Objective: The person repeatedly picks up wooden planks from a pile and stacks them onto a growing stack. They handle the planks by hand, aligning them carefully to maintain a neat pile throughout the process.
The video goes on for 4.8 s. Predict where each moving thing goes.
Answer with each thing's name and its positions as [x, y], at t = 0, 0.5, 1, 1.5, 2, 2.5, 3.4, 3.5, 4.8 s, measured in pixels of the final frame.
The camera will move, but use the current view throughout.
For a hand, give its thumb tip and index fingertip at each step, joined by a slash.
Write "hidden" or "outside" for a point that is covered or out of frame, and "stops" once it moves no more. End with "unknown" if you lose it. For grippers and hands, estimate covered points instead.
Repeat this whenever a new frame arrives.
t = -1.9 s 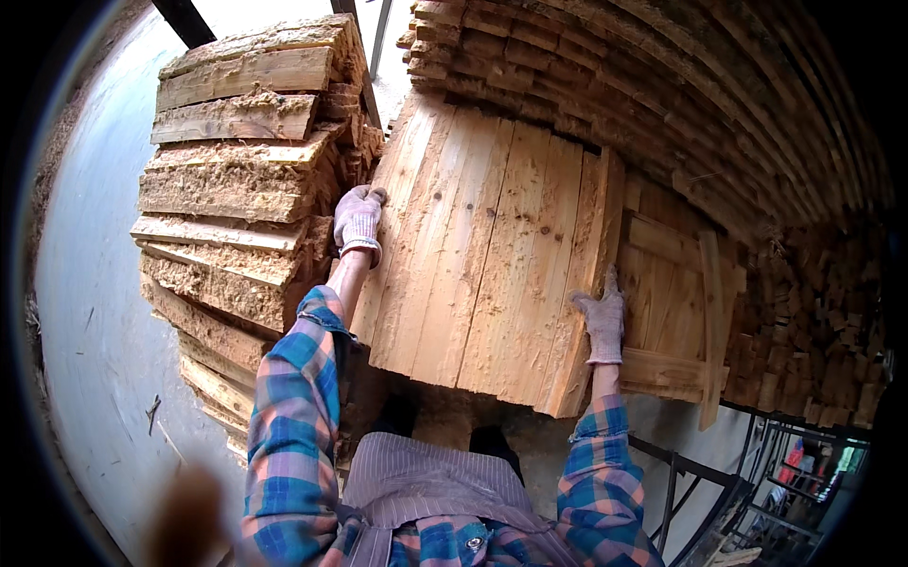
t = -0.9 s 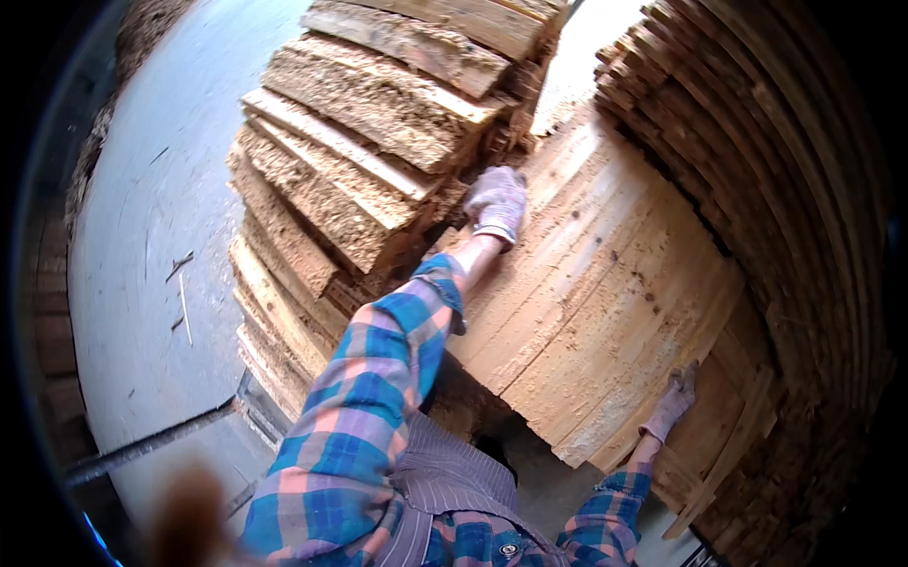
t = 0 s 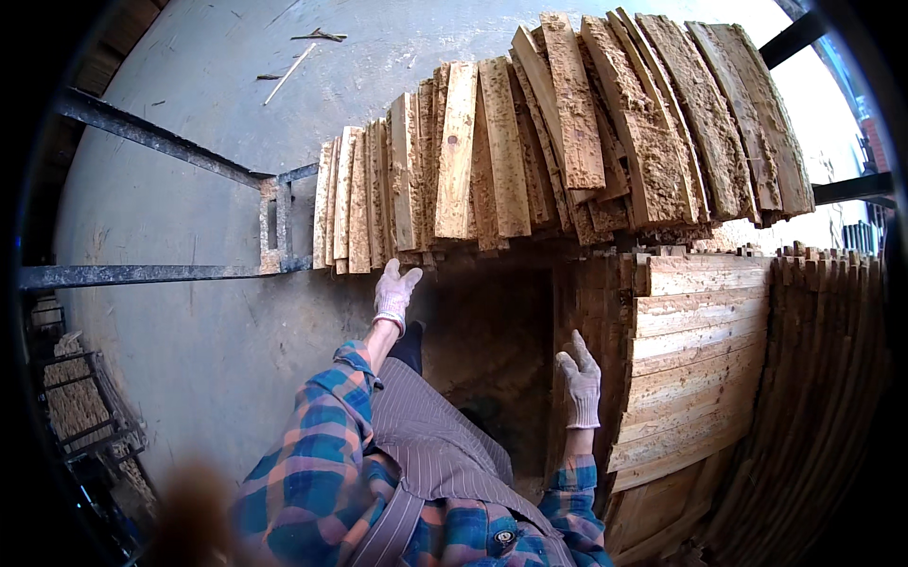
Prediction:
bundle of wooden planks: [461, 153] [459, 144] [451, 158] [439, 154] [441, 182] [431, 210] [660, 529] [662, 524] [655, 512]
greyish knotted plank: hidden hidden [471, 201] [456, 173] [474, 194] [459, 223] [661, 517] [660, 519] [642, 514]
left hand: [420, 270]/[394, 259] [431, 210]/[424, 200] [433, 201]/[428, 182] [416, 203]/[416, 190] [419, 252]/[434, 258] [387, 234]/[410, 244] [640, 505]/[652, 491] [643, 495]/[657, 478] [633, 494]/[654, 476]
right hand: [568, 353]/[581, 334] [479, 253]/[490, 240] [482, 243]/[471, 246] [446, 234]/[469, 221] [483, 226]/[476, 222] [444, 275]/[454, 252] [632, 529]/[642, 531] [638, 526]/[651, 528] [636, 524]/[650, 519]

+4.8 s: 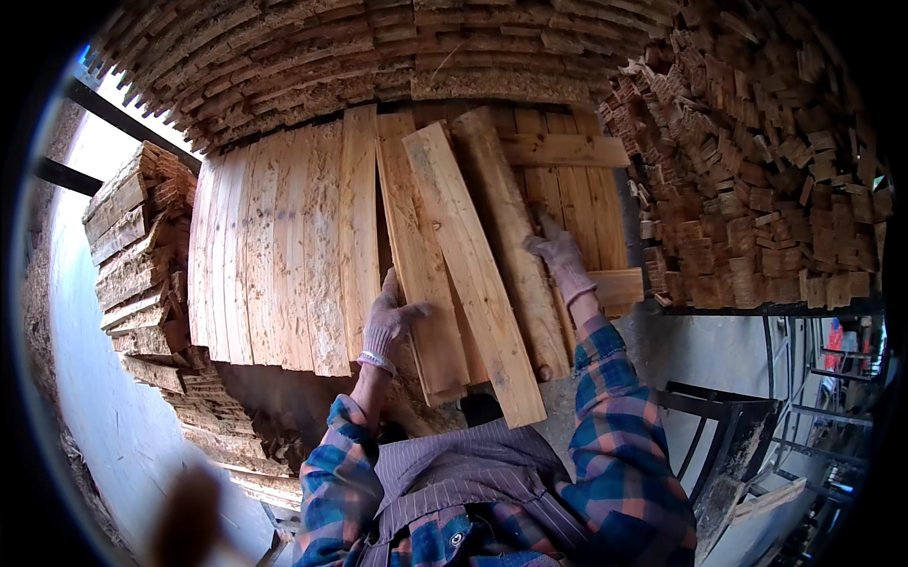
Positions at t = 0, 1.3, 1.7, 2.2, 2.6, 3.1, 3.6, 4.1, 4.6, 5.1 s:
bundle of wooden planks: [465, 258] [430, 258] [437, 255] [463, 250] [464, 251] [455, 250] [450, 266] [444, 296] [453, 267] [423, 235]
smooth light wooden plank: [423, 262] [457, 278] [457, 278] [441, 282] [399, 293] [330, 285] [338, 279] [282, 347] [367, 386] [373, 376]
yellowish wooden plank: [475, 269] hidden hidden [566, 249] [553, 224] [570, 215] [573, 222] [577, 238] [555, 242] [521, 258]
greyish knotted plank: [518, 241] [509, 238] [539, 236] [523, 237] [523, 237] [538, 225] [543, 232] [546, 246] [520, 247] [482, 264]
left hand: [428, 303]/[416, 265] [355, 306]/[324, 259] [353, 307]/[321, 263] [494, 298]/[450, 240] [431, 296]/[388, 247] [356, 301]/[314, 270] [369, 293]/[332, 264] [277, 384]/[267, 357] [344, 389]/[348, 382] [354, 377]/[359, 374]
right hand: [539, 243]/[546, 212] [498, 249]/[516, 226] [523, 242]/[545, 215] [579, 249]/[584, 225] [543, 257]/[564, 215] [512, 344]/[500, 320] [460, 319]/[466, 294] [581, 280]/[604, 257] [579, 252]/[592, 231] [583, 236]/[589, 216]

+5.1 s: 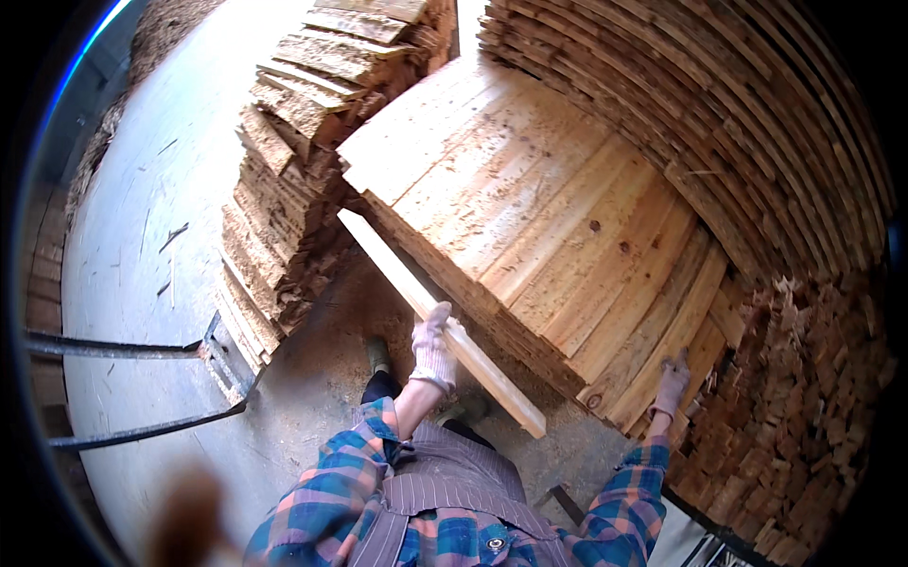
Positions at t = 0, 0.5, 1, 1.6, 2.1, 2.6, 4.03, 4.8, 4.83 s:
smooth light wooden plank: [443, 320] [428, 267] [460, 176] [408, 156] stops
metal cart loaded with planks: [305, 170] [305, 170] [305, 170] [305, 170] [305, 170] [305, 170] [323, 126] [331, 111] [327, 109]
left hand: [437, 307]/[442, 308] [425, 254]/[428, 260] [341, 245]/[337, 238] [288, 167]/[275, 174] [299, 143]/[298, 142] [286, 180]/[288, 178] [254, 181]/[242, 182] [249, 170]/[247, 182] [247, 166]/[246, 179]
right hand: [670, 361]/[682, 351] [600, 337]/[619, 305] [508, 263]/[517, 219] [375, 117]/[368, 92] [356, 109]/[361, 94] [335, 100]/[354, 101] outside [454, 113]/[468, 94] [451, 118]/[465, 99]

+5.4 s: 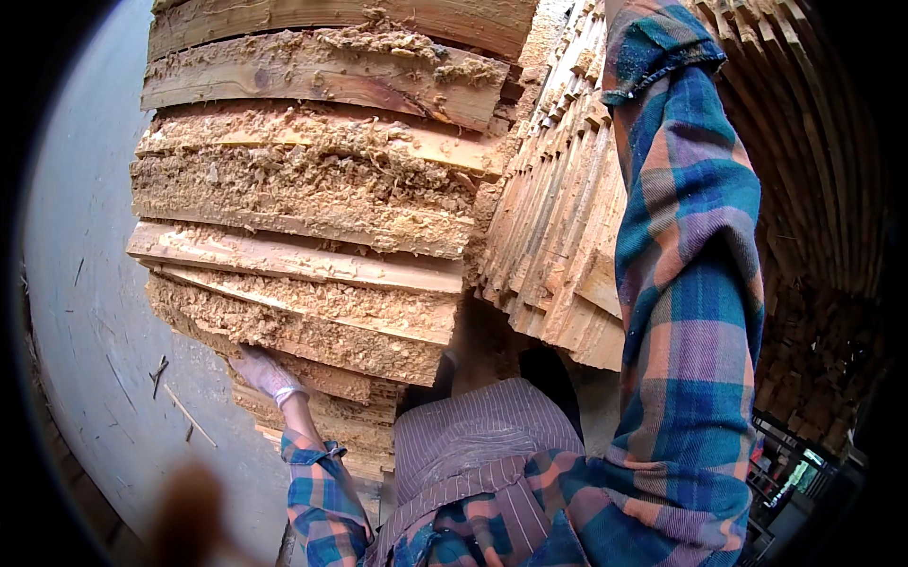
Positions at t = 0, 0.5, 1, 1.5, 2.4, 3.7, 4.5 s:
metal cart loaded with planks: [312, 227] [298, 236] [315, 235] [314, 246] [319, 152] stops
bundle of sawdust-covered planks: [348, 17] [348, 17] [348, 17] [348, 17] [348, 17] [312, 16] [536, 182]
left hand: [240, 349]/[233, 348] [230, 349]/[221, 347] [236, 370]/[224, 357] [233, 369]/[221, 363] [324, 147]/[220, 174] [335, 120]/[300, 107] [543, 257]/[473, 222]
right hand: [626, 365]/[642, 342] [651, 229]/[661, 201] [637, 24]/[636, 5] outside outside [371, 24]/outside [523, 208]/[499, 197]

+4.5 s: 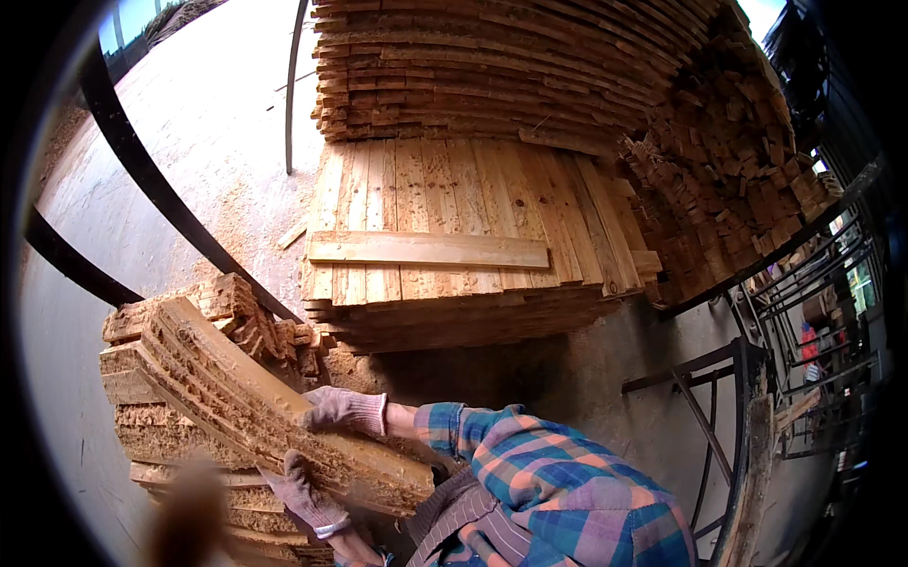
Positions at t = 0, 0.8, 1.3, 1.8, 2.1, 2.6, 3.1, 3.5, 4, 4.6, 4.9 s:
smooth light wooden plank: [426, 251] [426, 251] [426, 251] [426, 251] [426, 251] [426, 251] [426, 251] [426, 251] [426, 251] [415, 290] [418, 287]
bundle of sawdust-covered planks: [277, 411] [588, 235] [448, 248] [448, 252] [450, 246] [431, 258] [446, 260] [451, 251] [492, 212] [468, 210] [417, 214]
tan wooden plank: hidden [627, 234] [610, 229] [631, 222] [627, 226] [644, 322] [645, 298] [590, 273] hidden hidden hidden
left hand: [282, 459]/[261, 446] [603, 229]/[597, 230] [447, 241]/[449, 235] [447, 243]/[444, 242] [450, 242]/[447, 236] [422, 255]/[421, 247] [433, 248]/[434, 241] [437, 246]/[436, 234] [493, 210]/[466, 210] [426, 310]/[423, 259] [436, 312]/[429, 263]
right hand: [302, 414]/[287, 414] [636, 238]/[631, 235] [614, 227]/[617, 221] [625, 226]/[640, 206] [626, 225]/[637, 207] [647, 311]/[645, 311] [641, 298]/[642, 292] [621, 285]/[604, 261] [517, 222]/[502, 212] [519, 226]/[496, 203] [460, 220]/[437, 181]

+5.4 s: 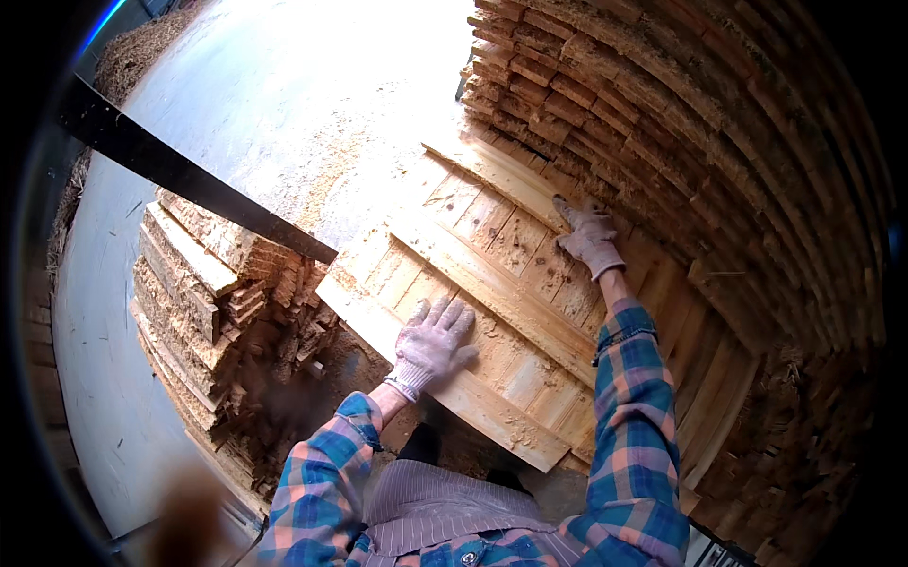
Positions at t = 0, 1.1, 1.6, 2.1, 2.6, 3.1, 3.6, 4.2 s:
smooth light wooden plank: [433, 376] [447, 381] [442, 379] [443, 371] [469, 365] [416, 331] stops
tan wooden plank: hidden [619, 460] [619, 460] [635, 471] [616, 457] [580, 465] hidden hidden
golden wooden plank: [504, 301] [682, 367] [704, 338] [700, 324] [700, 324] [700, 324] hidden hidden
left hand: [477, 350]/[469, 309] [533, 389]/[533, 355] [528, 388]/[529, 355] [487, 430]/[529, 385] [501, 422]/[540, 385] [485, 451]/[468, 401] [221, 435]/[217, 434] [220, 414]/[231, 402]
right hand: [555, 248]/[559, 202] [677, 387]/[682, 353] [691, 353]/[699, 328] [626, 481]/[623, 462] [622, 479]/[625, 455] [529, 456]/[524, 425] [279, 356]/[257, 324] [236, 381]/[229, 344]

